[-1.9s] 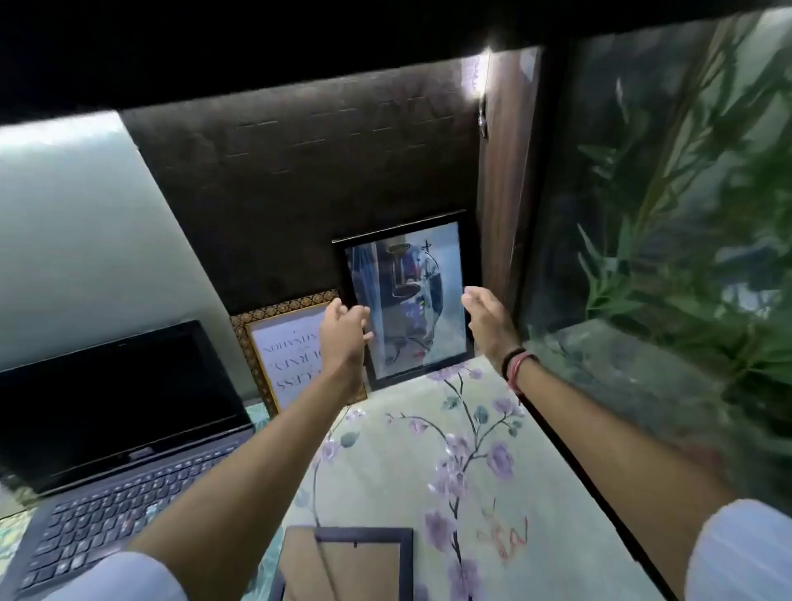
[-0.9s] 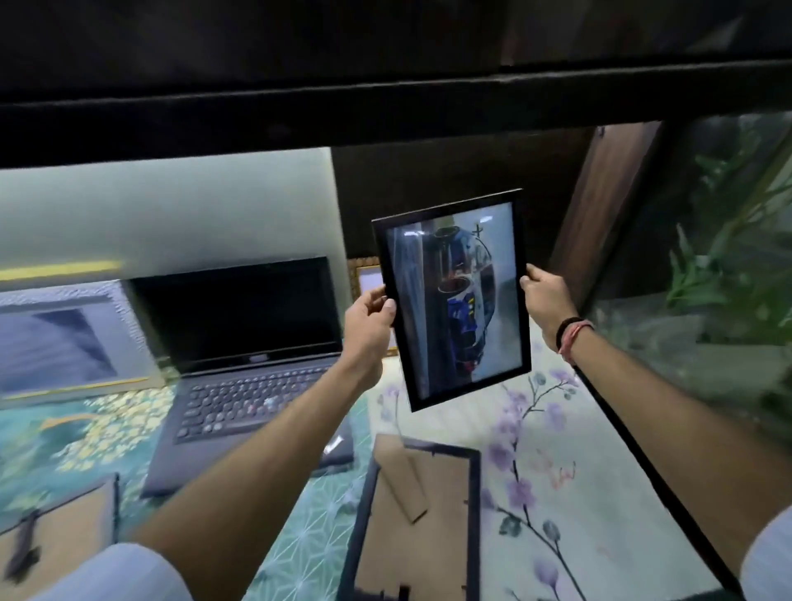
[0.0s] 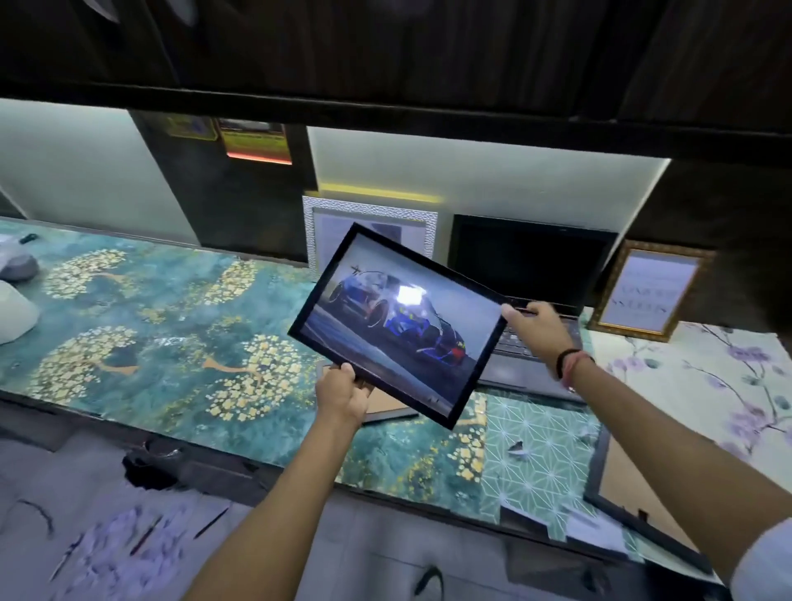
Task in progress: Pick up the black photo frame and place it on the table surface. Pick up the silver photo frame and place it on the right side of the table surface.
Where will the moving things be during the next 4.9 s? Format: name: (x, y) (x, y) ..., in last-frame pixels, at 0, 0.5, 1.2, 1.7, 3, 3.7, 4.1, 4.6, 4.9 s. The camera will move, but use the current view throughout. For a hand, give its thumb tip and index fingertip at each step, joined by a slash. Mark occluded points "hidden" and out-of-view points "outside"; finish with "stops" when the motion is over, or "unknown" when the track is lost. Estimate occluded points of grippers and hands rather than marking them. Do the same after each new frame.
black frame with car picture: (402, 325) (369, 331) (377, 345) (375, 333) stops
silver textured photo frame: (374, 229) (374, 229) (374, 229) (371, 248) (536, 318) (750, 335) (767, 298) (742, 287) (725, 284)
left hand: (356, 381)/(354, 357) (293, 344)/(289, 339) (292, 358)/(290, 353) (315, 270)/(308, 251) (490, 345)/(487, 334) (732, 328)/(745, 315) (732, 288)/(745, 285) (707, 293)/(719, 296) (708, 292)/(729, 290)
right hand: (504, 307)/(517, 313) (433, 330)/(429, 328) (428, 335)/(435, 344) (421, 261)/(436, 252) (594, 398)/(590, 396) outside outside outside outside

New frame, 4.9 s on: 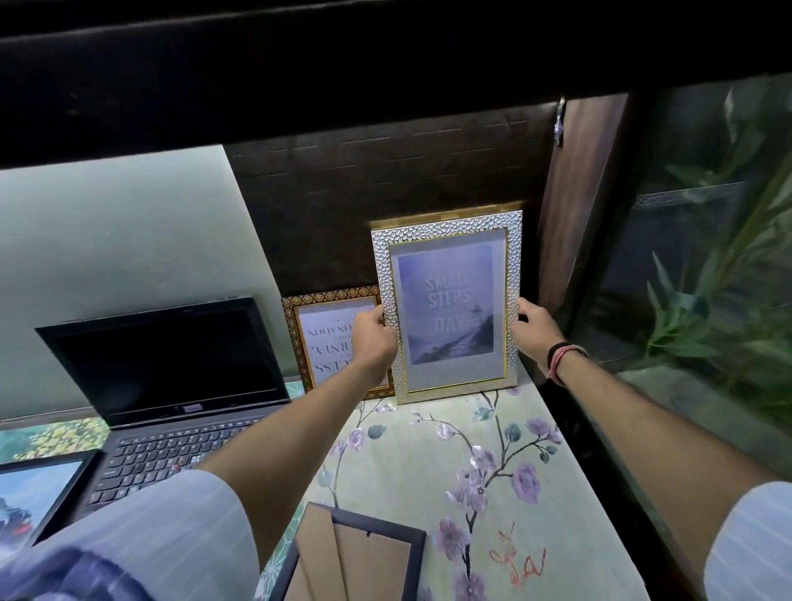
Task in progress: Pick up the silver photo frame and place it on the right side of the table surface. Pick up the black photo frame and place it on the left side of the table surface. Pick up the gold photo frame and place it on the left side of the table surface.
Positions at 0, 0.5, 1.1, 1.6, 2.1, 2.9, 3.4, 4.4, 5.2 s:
black frame with car picture: (35, 498) (35, 498) (35, 498) (11, 533) (19, 487) (44, 392) (29, 392) outside outside
left hand: (386, 333)/(406, 324) (392, 344)/(401, 331) (204, 460)/(209, 440) outside outside outside outside (124, 497)/(147, 471) (305, 376)/(314, 363)
right hand: (514, 328)/(512, 303) (498, 351)/(490, 328) (251, 454)/(244, 441) (24, 520)/outside (16, 494)/(2, 495) (46, 414)/(89, 374) (43, 423)/(90, 376) (191, 447)/(187, 434) (383, 393)/(380, 384)

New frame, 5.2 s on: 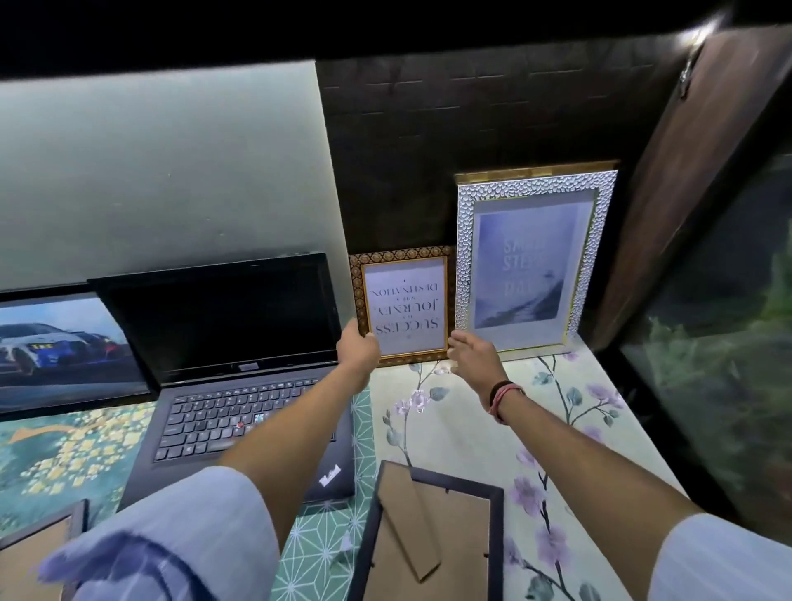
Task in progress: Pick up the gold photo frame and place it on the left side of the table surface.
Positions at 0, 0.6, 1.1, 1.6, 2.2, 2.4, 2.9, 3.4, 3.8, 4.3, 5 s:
gold frame with success quote: (405, 306) (380, 339) (309, 365) (70, 415) outside outside outside outside outside outside outside
left hand: (369, 338)/(376, 325) (333, 368)/(345, 358) (190, 385)/(197, 387) outside outside outside outside outside outside outside outside
right hand: (456, 357)/(449, 347) (443, 327)/(461, 290) (295, 319)/(309, 326) (85, 434)/(82, 443) outside outside outside outside outside outside outside

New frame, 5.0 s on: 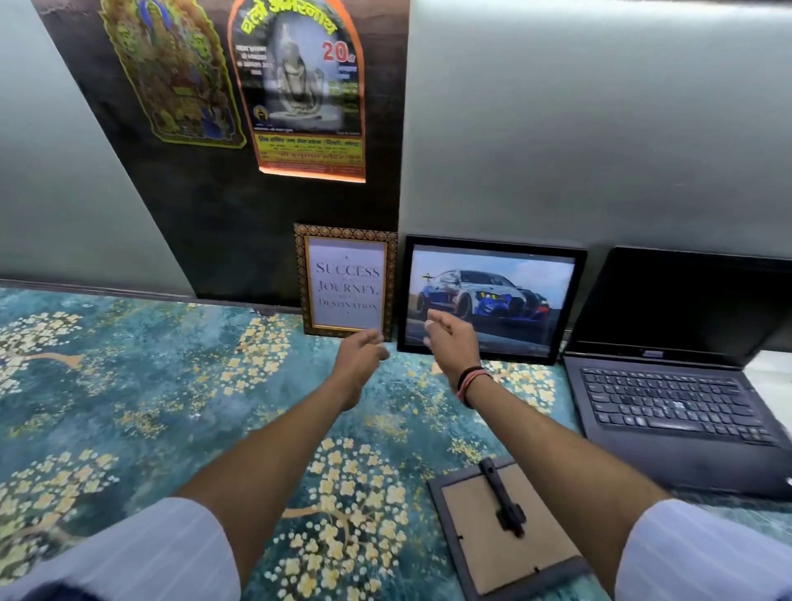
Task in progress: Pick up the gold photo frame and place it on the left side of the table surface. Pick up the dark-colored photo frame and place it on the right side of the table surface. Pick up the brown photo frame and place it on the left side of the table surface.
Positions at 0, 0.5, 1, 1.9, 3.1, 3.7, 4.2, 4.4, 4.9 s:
small grey frame with brown backing: (510, 527) (510, 527) (510, 527) (510, 527) (510, 527) (510, 527) (510, 527) (510, 527) (514, 511)
left hand: (386, 356)/(376, 336) (628, 473)/(612, 452) outside outside outside outside outside/(787, 519) (668, 556)/(655, 528) (523, 546)/(509, 497)
right hand: (426, 326)/(425, 316) (668, 464)/(676, 493) outside outside outside outside outside (760, 570)/(761, 589) (600, 557)/(612, 561)

